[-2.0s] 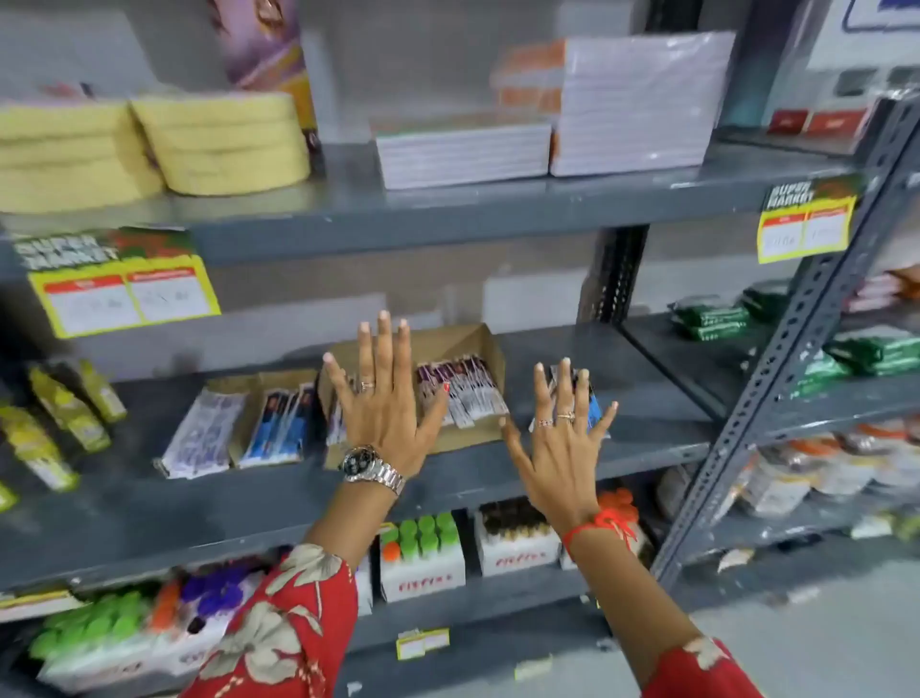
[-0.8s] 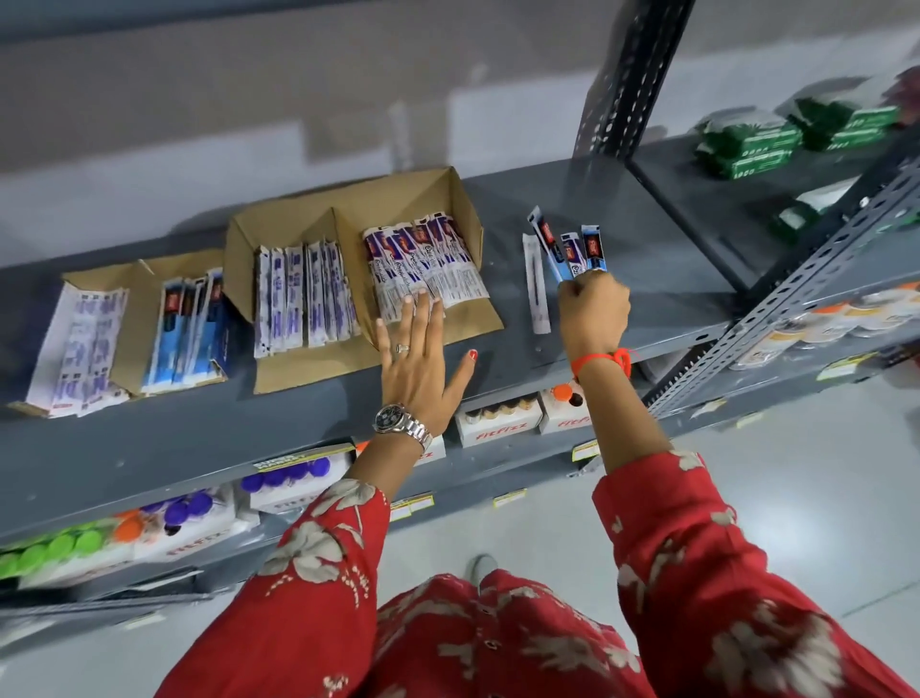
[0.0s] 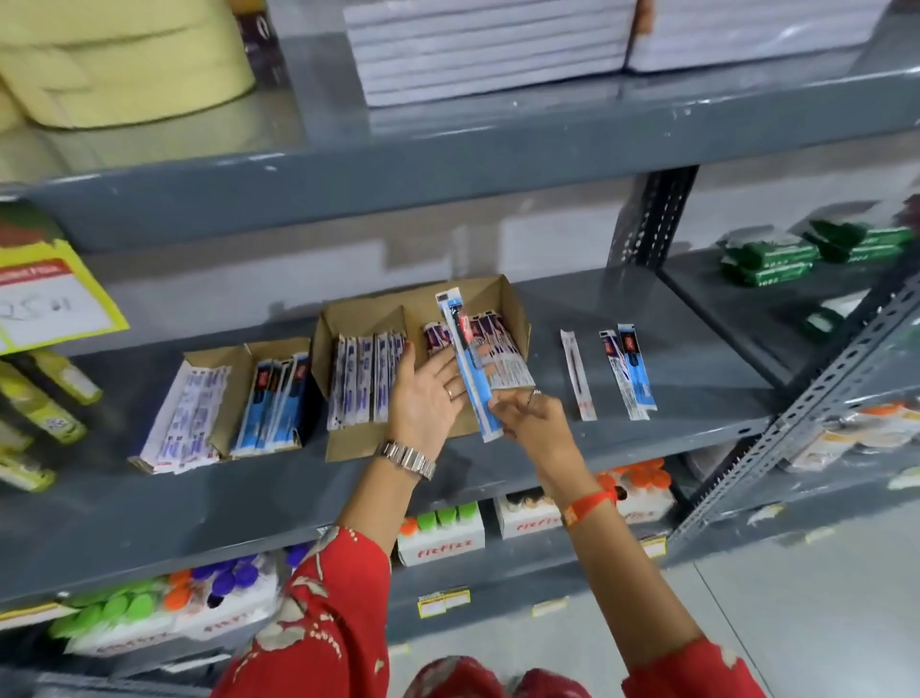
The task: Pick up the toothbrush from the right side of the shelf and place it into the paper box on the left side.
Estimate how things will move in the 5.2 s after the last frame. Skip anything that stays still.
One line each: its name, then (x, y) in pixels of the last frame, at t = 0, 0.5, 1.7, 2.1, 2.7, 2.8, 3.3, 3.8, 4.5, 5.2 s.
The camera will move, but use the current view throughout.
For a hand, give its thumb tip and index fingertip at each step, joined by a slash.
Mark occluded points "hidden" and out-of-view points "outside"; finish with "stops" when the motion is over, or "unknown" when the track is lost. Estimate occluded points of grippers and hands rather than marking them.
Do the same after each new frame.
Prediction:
blue packaged toothbrush: (469, 363) (406, 383) (270, 380) (268, 385) (277, 401) (277, 401) (277, 401) (277, 401) (277, 401) hidden
blue packaged toothbrush: (635, 366) (635, 366) (635, 366) (635, 366) (635, 366) (635, 366) (635, 366) (630, 356) (511, 353) (316, 385)
left hand: (418, 340)/(472, 343) (359, 383)/(367, 368) (198, 506)/(172, 475) (199, 505)/(173, 474) (389, 444)/(351, 395) (434, 443)/(399, 391) (512, 446)/(484, 404) (518, 447)/(488, 403) (462, 403)/(450, 377) (233, 378)/(307, 364)
right hand: (491, 402)/(486, 403) (424, 420)/(418, 422) (258, 413)/(264, 399) (262, 414)/(259, 410) (460, 363)/(462, 364) (522, 370)/(514, 364) (632, 392)/(644, 387) (641, 385)/(656, 385) (521, 392)/(521, 387) (333, 430)/(326, 420)

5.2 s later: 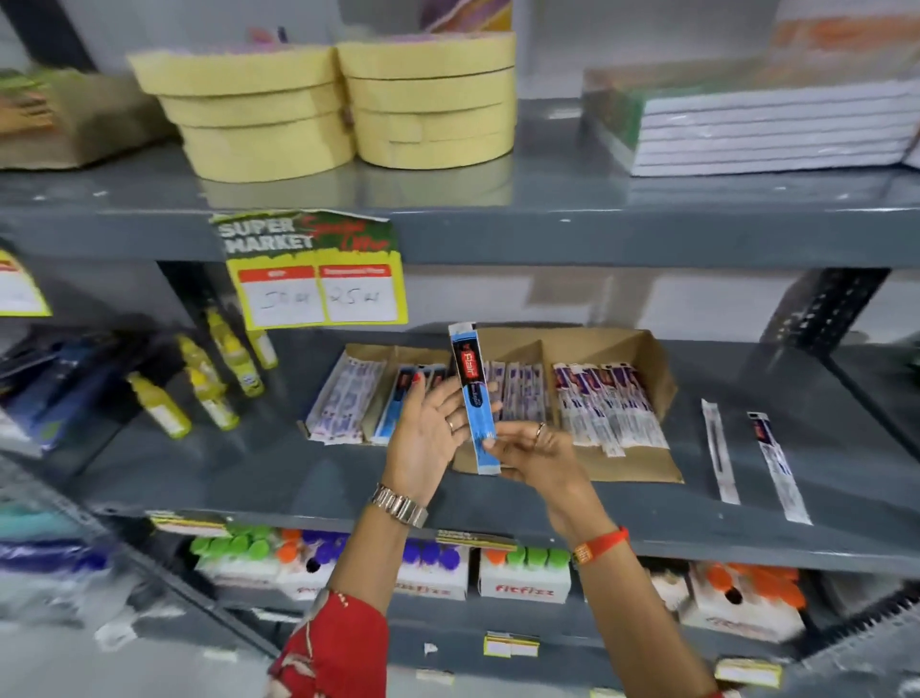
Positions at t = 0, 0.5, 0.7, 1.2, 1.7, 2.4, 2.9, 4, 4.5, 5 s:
blue packaged toothbrush: (474, 397) (424, 414) (406, 399) (413, 386) (415, 403) stops
white and purple packaged toothbrush: (719, 450) (719, 450) (719, 450) (719, 450) (719, 450) (719, 450) (722, 436) (634, 405) (623, 408) (618, 401)
left hand: (426, 376)/(477, 377) (374, 448)/(349, 418) (359, 473)/(334, 439) (357, 477)/(341, 449) (363, 474)/(344, 445) (631, 512)/(614, 470) (650, 518)/(630, 473) (632, 402)/(626, 383) (569, 475)/(533, 434) (575, 478)/(535, 439)
right hand: (484, 443)/(481, 432) (425, 444)/(428, 429) (416, 426)/(405, 423) (399, 411)/(396, 405) (442, 404)/(433, 385) (730, 470)/(722, 466) (743, 475)/(741, 478) (640, 462)/(644, 443) (628, 433)/(623, 423) (624, 422)/(623, 421)

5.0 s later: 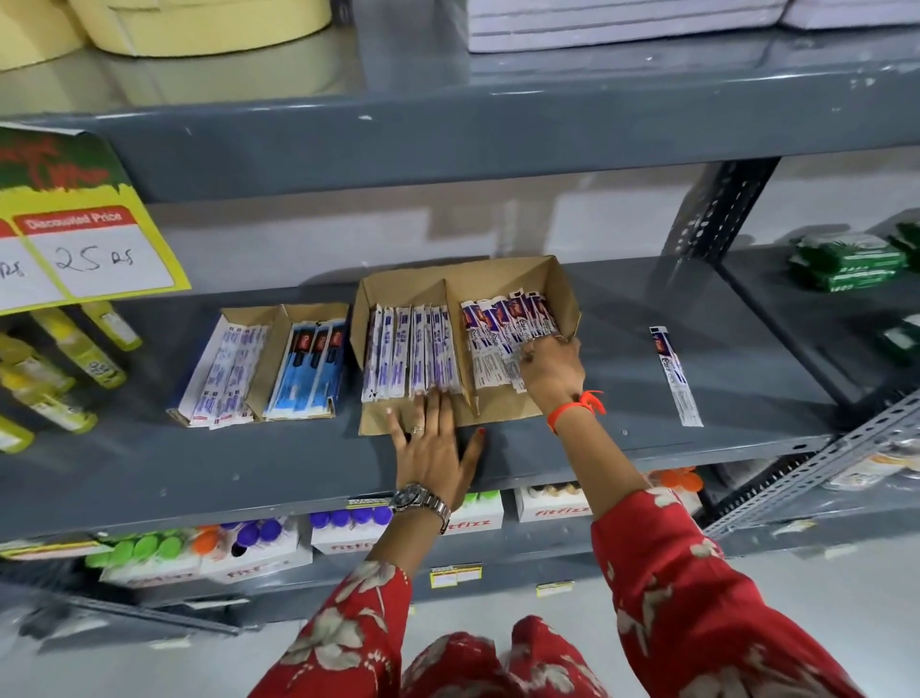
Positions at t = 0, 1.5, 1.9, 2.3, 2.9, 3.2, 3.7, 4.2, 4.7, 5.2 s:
white and purple packaged toothbrush: (676, 376) (662, 363) (633, 357) (547, 364) (515, 360) (516, 356) (501, 333) stops
left hand: (481, 423)/(443, 387) (576, 438)/(551, 388) (571, 418)/(550, 377) (483, 329)/(537, 340) (465, 354)/(485, 344) (446, 425)/(431, 389) (452, 445)/(414, 394) (450, 443)/(416, 397) stops
right hand: (530, 356)/(531, 355) (683, 396)/(687, 398) (631, 382)/(639, 377) (550, 412)/(555, 398) (517, 400)/(525, 387) (510, 377)/(525, 375) (482, 366)/(485, 362) (516, 387)/(515, 371) (498, 389)/(495, 376) (506, 382)/(517, 352)

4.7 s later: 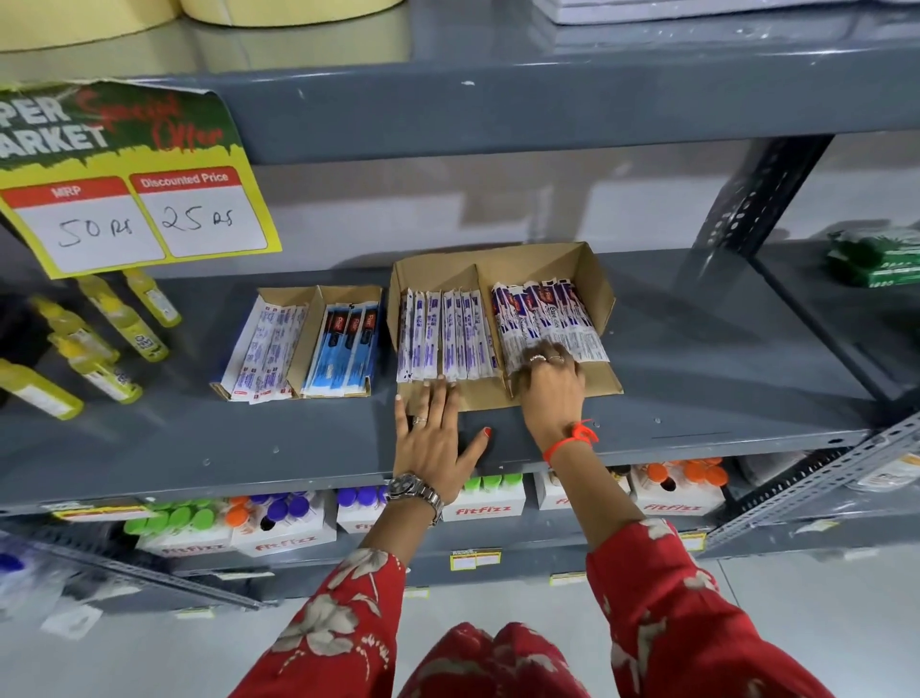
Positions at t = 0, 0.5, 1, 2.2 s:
left hand: (487, 426)/(452, 381) (487, 424)/(453, 384) (371, 390)/(329, 360) (378, 405)/(343, 360)
right hand: (531, 374)/(527, 361) (540, 367)/(550, 339) (529, 373)/(536, 351) (536, 370)/(552, 341)

